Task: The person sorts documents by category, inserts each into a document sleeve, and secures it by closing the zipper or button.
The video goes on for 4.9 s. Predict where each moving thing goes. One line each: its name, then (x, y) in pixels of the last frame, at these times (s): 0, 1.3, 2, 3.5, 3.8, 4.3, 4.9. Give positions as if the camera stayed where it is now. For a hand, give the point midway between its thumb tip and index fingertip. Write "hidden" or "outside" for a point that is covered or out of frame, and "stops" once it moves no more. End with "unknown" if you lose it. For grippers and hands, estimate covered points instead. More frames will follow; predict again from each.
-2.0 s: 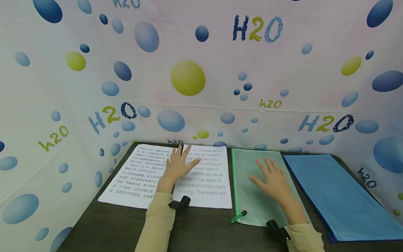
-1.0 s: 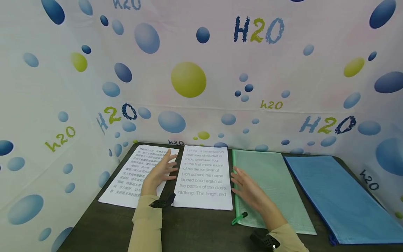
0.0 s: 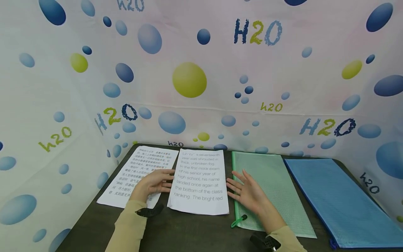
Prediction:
white document with English text: (199, 180) (197, 175) (195, 174) (198, 175) (200, 177) (204, 179) (208, 178)

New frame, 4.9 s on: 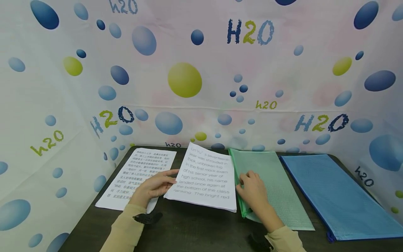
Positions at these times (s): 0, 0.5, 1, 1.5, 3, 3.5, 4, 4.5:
white document with English text: (206, 178) (207, 178) (209, 177) (209, 175) (210, 176) (210, 177) (214, 176) (217, 175)
left hand: (178, 177) (180, 177) (182, 177) (182, 176) (184, 175) (184, 175) (188, 174) (190, 172)

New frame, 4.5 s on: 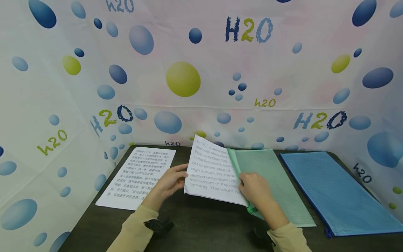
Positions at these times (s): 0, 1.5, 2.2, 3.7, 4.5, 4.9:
white document with English text: (217, 173) (235, 177) (251, 174) (262, 181) stops
left hand: (189, 170) (214, 176) (225, 176) (235, 181) (230, 196) (237, 214)

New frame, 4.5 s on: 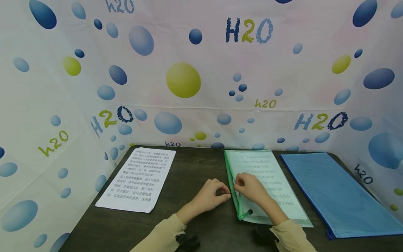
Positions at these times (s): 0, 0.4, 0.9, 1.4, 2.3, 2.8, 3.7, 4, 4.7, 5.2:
left hand: (230, 197) (237, 216) (237, 219) (238, 211) (237, 209) (238, 214) (234, 205) (234, 197) (233, 181) (234, 172)
right hand: (237, 187) (236, 189) (235, 189) (251, 186) (253, 224) (252, 219) stops

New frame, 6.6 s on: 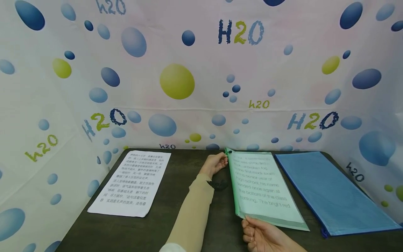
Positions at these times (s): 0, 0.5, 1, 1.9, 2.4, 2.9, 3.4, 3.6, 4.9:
left hand: (227, 156) (225, 153) (224, 151) (223, 149) (219, 149) (217, 153) (215, 159) (210, 163) (149, 159)
right hand: (247, 222) (245, 223) (245, 224) (249, 223) (248, 222) (248, 223) (244, 229) (245, 226) (297, 178)

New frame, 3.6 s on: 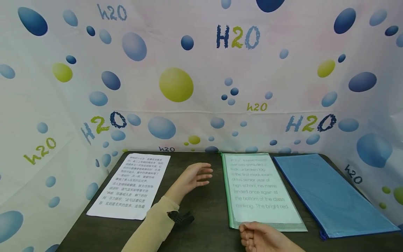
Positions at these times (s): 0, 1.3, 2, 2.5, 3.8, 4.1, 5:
white document with Chinese text: (131, 185) (131, 185) (131, 185) (131, 186) (138, 184) (140, 182) (158, 175)
left hand: (209, 165) (148, 161) (115, 170) (111, 183) (114, 187) (116, 186) (133, 177)
right hand: (244, 228) (294, 179) (304, 177) (305, 190) (309, 198) (312, 195) (315, 194)

